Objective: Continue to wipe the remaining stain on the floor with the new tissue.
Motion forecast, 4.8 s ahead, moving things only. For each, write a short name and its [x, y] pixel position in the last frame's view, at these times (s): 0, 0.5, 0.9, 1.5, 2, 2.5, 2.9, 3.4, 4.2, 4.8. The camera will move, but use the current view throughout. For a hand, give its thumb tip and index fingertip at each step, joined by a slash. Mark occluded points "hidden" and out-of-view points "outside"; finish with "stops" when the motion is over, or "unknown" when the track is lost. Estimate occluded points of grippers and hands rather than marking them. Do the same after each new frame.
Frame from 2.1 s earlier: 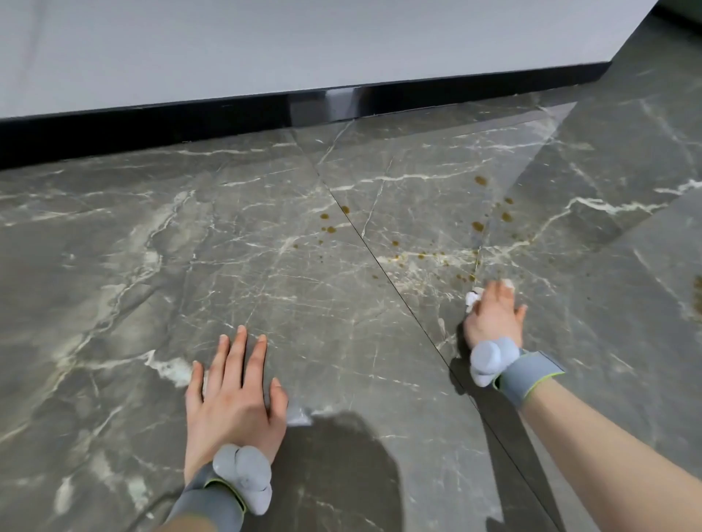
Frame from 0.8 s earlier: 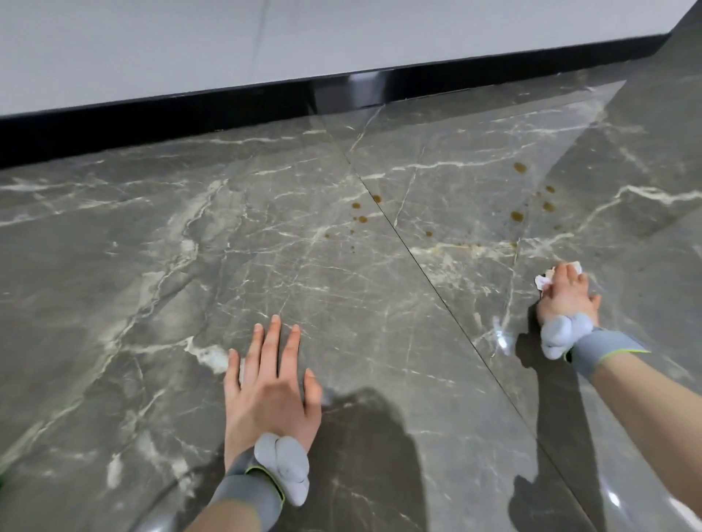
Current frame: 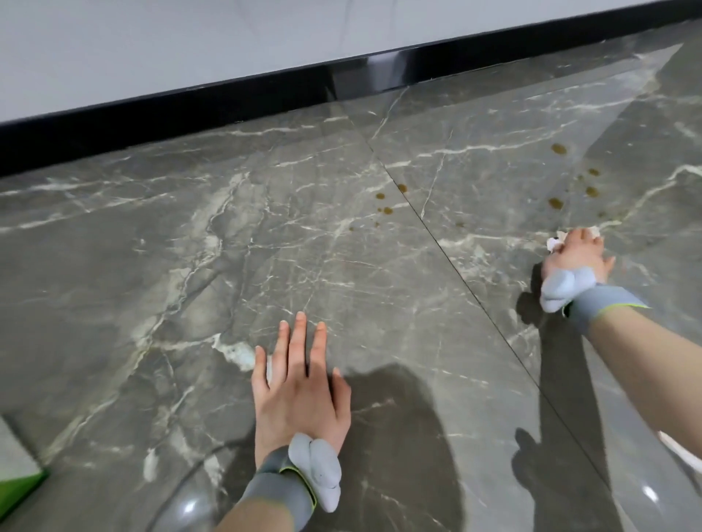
crumpled white tissue: [566, 238] [403, 208] [335, 204] [311, 212] [514, 223] [495, 282] [348, 345] [375, 248] [264, 278] [402, 386]
right hand: [563, 249]/[576, 236] [414, 234]/[405, 193] [349, 229]/[331, 187] [321, 236]/[306, 207] [514, 248]/[519, 211] [513, 315]/[495, 265] [373, 370]/[338, 327] [390, 279]/[374, 232] [296, 293]/[251, 266] [442, 418]/[398, 371]

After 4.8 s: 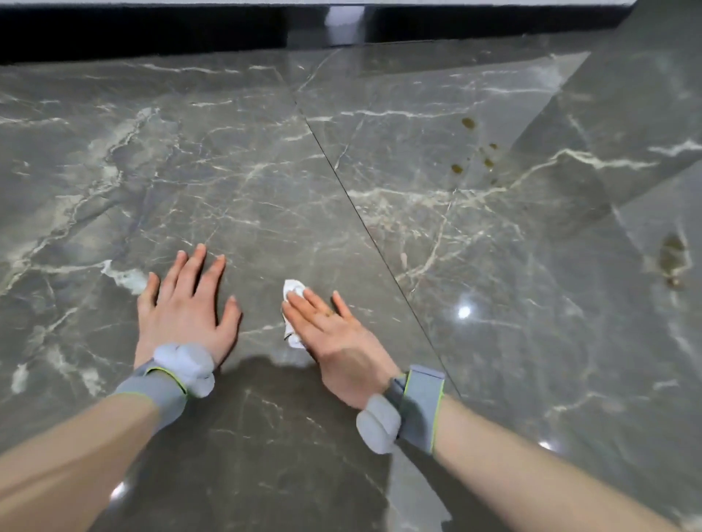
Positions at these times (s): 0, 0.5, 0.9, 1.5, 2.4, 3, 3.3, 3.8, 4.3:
crumpled white tissue: [293, 312] [491, 329] [495, 287] [454, 200] [480, 244] [475, 309] [551, 311] [431, 232] [526, 248]
left hand: [232, 298]/[217, 259] [229, 287]/[210, 246] [408, 284]/[402, 240] [409, 291]/[397, 259] [413, 284]/[399, 253] stops
right hand: [327, 339]/[289, 298] [491, 345]/[492, 310] [504, 304]/[491, 272] [459, 213]/[451, 188] [491, 266]/[489, 228] [489, 346]/[478, 300] [555, 334]/[545, 298] [442, 251]/[432, 212] [529, 273]/[531, 237]

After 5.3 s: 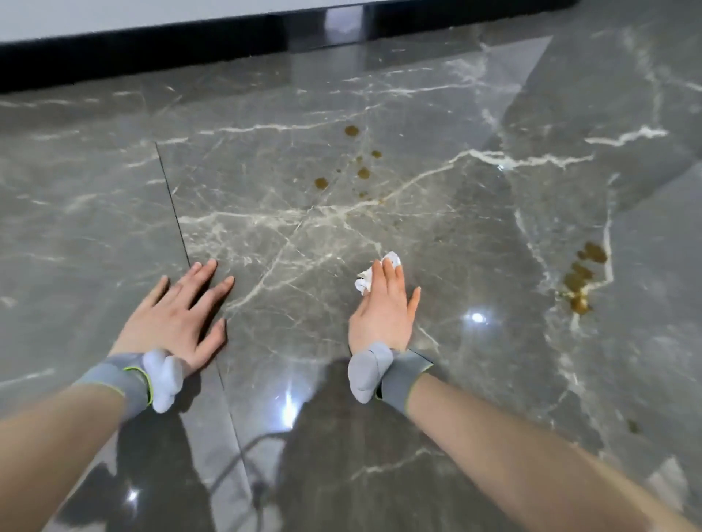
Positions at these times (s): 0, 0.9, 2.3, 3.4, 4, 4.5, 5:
crumpled white tissue: [374, 273] [534, 469] outside outside outside outside outside
left hand: [228, 317]/[225, 282] [439, 386]/[426, 346] [474, 401]/[459, 354] [696, 507]/outside [671, 520]/[635, 455] outside outside
right hand: [375, 293]/[382, 254] [547, 442]/[530, 429] outside outside outside outside outside

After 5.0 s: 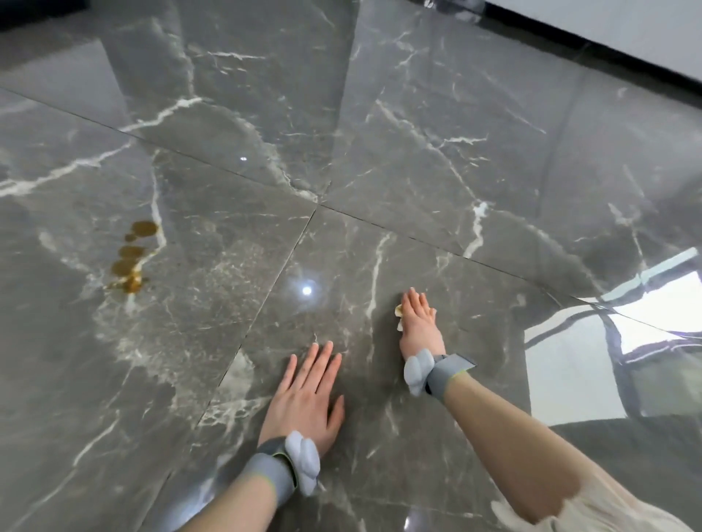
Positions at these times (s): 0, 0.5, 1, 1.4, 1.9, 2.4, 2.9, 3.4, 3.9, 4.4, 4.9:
crumpled white tissue: [401, 315] [423, 330] [457, 319] [335, 343] [311, 306] [221, 272] [100, 268] [99, 273] [18, 315] outside [4, 332]
left hand: [339, 398]/[332, 360] [340, 398]/[333, 359] [339, 399]/[330, 360] [286, 385]/[276, 335] outside outside outside outside outside stops
right hand: [414, 325]/[411, 288] [435, 349]/[430, 308] [458, 334]/[470, 303] [356, 347]/[333, 317] [317, 312]/[317, 280] [226, 279]/[222, 248] [136, 279]/[95, 250] [139, 279]/[89, 251] [56, 311]/[8, 297] [15, 356]/outside [26, 336]/outside

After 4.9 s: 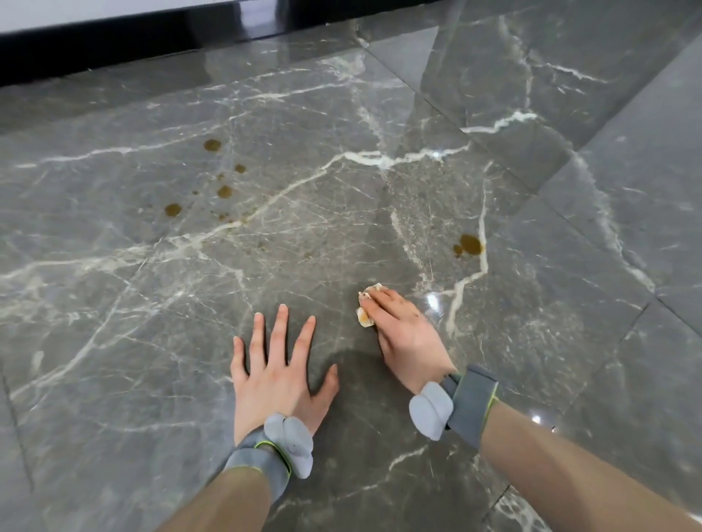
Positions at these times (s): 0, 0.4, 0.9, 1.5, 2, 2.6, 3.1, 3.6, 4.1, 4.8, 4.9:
crumpled white tissue: [367, 306] [440, 281] [371, 333] [346, 324] [369, 330] [393, 258] [373, 246] [444, 238] [513, 266] [471, 260] [389, 266]
right hand: [383, 320]/[362, 296] [451, 287]/[439, 267] [389, 349]/[371, 335] [372, 333]/[345, 322] [392, 346]/[368, 325] [411, 268]/[389, 250] [393, 255]/[369, 236] [454, 252]/[446, 235] [518, 275]/[514, 266] [477, 275]/[469, 255] [407, 282]/[388, 255]

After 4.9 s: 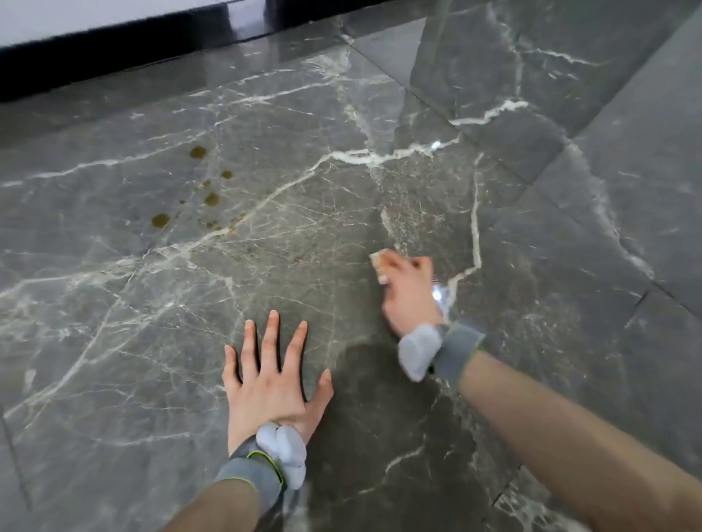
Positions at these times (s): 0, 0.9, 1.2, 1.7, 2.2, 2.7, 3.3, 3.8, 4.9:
crumpled white tissue: [380, 265] [255, 286] [387, 222] [391, 242] [180, 272] [194, 233] [134, 231] [244, 165] [156, 181]
left hand: [323, 372]/[298, 329] [322, 381]/[295, 339] [322, 377]/[297, 332] [268, 361]/[255, 322] [80, 355]/[56, 331] [85, 357]/[69, 334] [84, 359]/[63, 331] [86, 359]/[61, 325] [95, 363]/[63, 324]
right hand: [398, 281]/[378, 254] [279, 304]/[253, 286] [400, 236]/[390, 216] [400, 260]/[392, 245] [195, 280]/[175, 258] [212, 245]/[192, 221] [148, 236]/[134, 222] [250, 173]/[249, 164] [181, 193]/[161, 187]

